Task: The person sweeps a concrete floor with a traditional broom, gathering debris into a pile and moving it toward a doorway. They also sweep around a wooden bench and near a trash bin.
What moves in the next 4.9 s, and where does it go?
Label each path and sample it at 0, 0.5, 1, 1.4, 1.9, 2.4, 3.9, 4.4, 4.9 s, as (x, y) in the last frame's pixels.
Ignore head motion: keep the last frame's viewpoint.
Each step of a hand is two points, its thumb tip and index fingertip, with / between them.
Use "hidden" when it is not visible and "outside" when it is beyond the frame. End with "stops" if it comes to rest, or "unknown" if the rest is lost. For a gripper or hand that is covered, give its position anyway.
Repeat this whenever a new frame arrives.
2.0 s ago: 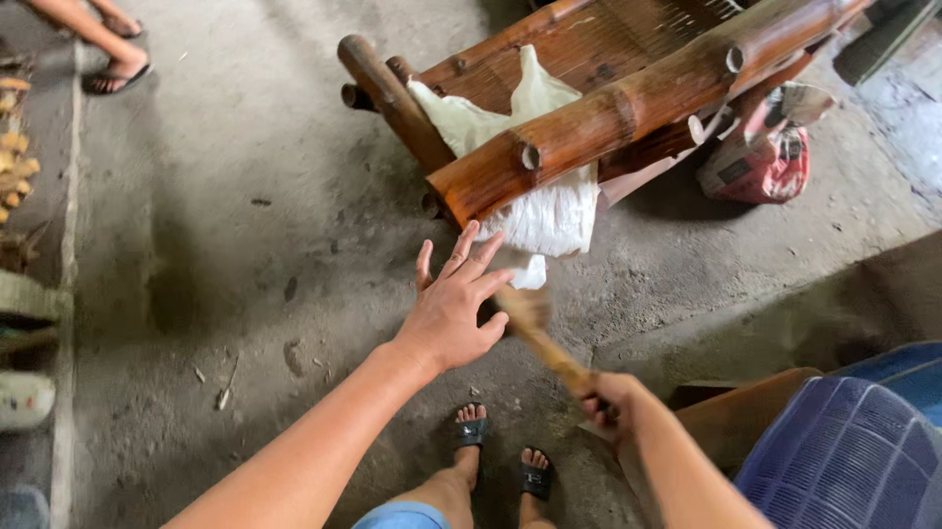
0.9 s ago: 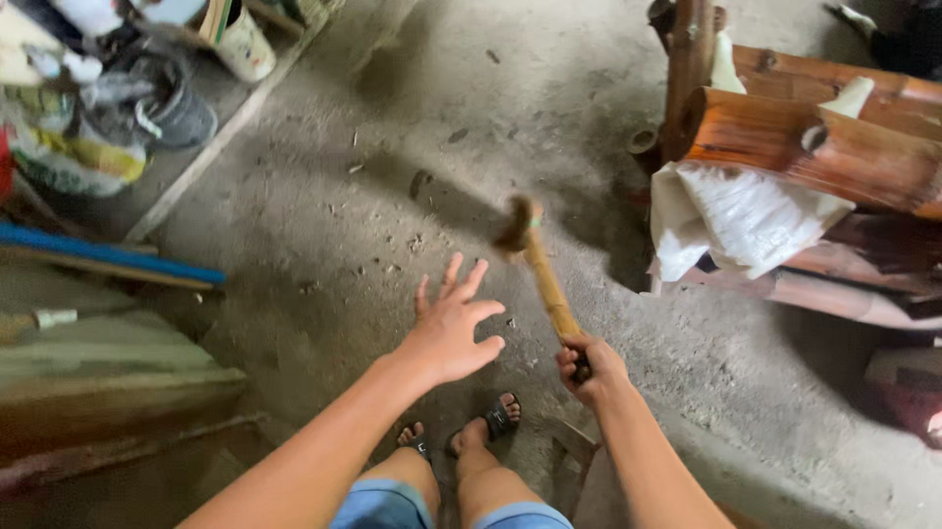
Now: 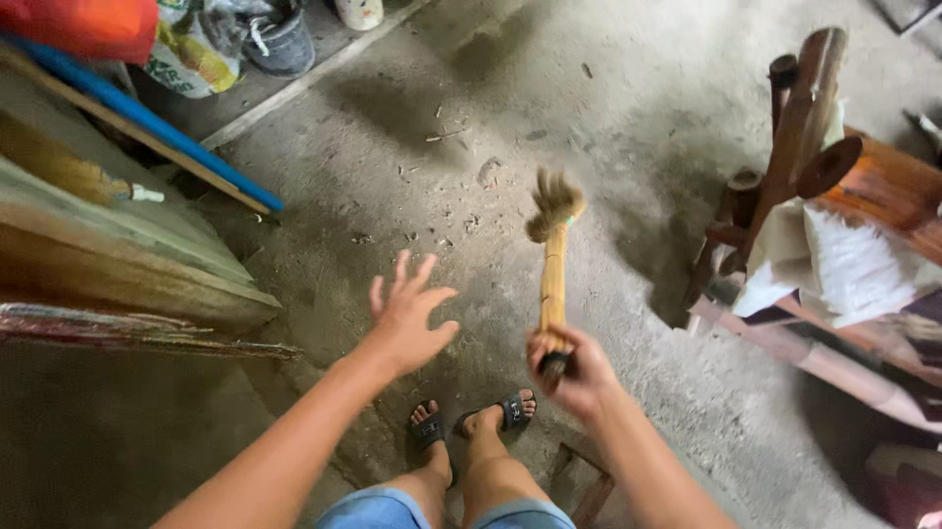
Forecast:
traditional grass broom: (553, 276) (403, 384) (432, 327) (490, 252) (464, 334) (360, 415) (426, 295) (383, 379) (415, 287)
knotted multicolored string curtain: (103, 329) (103, 329) (103, 329) (103, 329) (103, 329) outside outside (27, 460) (34, 404)
left hand: (452, 330)/(453, 300) (329, 348)/(318, 330) (325, 362)/(310, 349) (346, 379)/(314, 360) (225, 331)/(97, 326) (38, 513)/outside (135, 455)/(19, 509) (180, 439)/(69, 483) (227, 379)/(114, 413)
right hand: (555, 328)/(533, 333) (445, 403)/(449, 419) (464, 338)/(473, 336) (543, 280)/(544, 297) (515, 337)/(521, 344) (429, 393)/(450, 399) (478, 319)/(484, 321) (428, 363)/(436, 363) (475, 292)/(485, 297)

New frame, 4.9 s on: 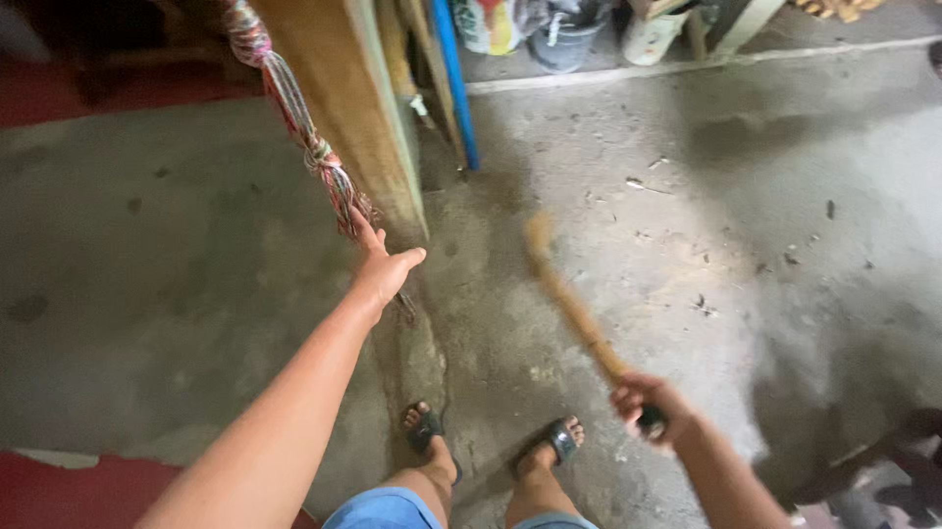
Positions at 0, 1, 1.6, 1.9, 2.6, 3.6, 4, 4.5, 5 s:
traditional grass broom: (581, 319) (596, 384) (624, 370) (469, 435) (478, 297) (201, 359) (225, 332) (100, 382) (367, 347)
left hand: (422, 254)/(349, 206) (583, 366)/(559, 310) (465, 438)/(434, 387) (376, 469)/(332, 429) (200, 473)/(135, 469) outside (16, 445)/outside (47, 448)/(2, 421) (148, 406)/(134, 352)
right hand: (624, 375)/(629, 387) (660, 420)/(643, 432) (654, 414)/(653, 410) (551, 457)/(562, 472) (492, 303)/(495, 310) (235, 341)/(241, 344) (235, 344)/(232, 349) (128, 367)/(133, 370) (375, 371)/(376, 373)

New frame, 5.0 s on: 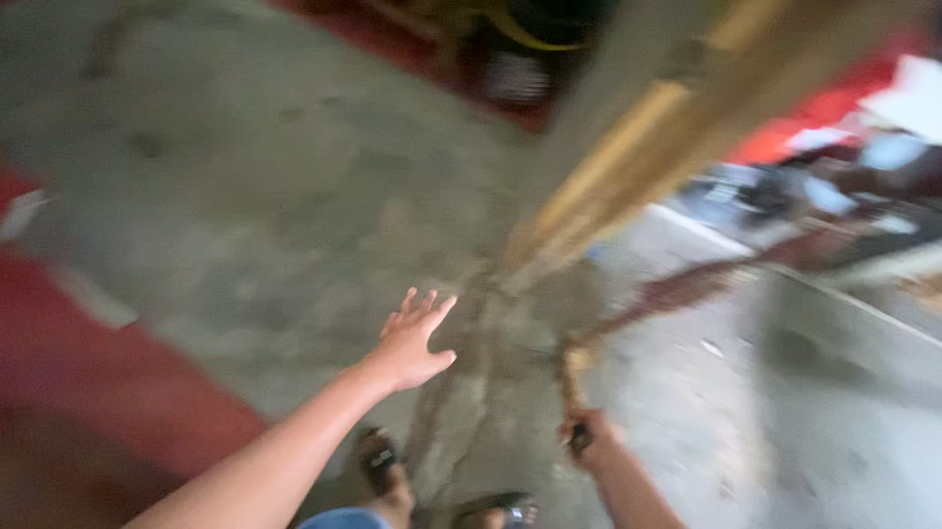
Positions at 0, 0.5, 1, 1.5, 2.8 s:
traditional grass broom: (573, 385) (553, 474) (705, 508) (583, 523) outside
left hand: (452, 359)/(452, 296) (596, 476)/(622, 413) (649, 509)/(683, 453) (686, 527)/(727, 482) (663, 504)/(694, 451)
right hand: (571, 411)/(573, 415) (578, 508)/(570, 514) outside outside outside

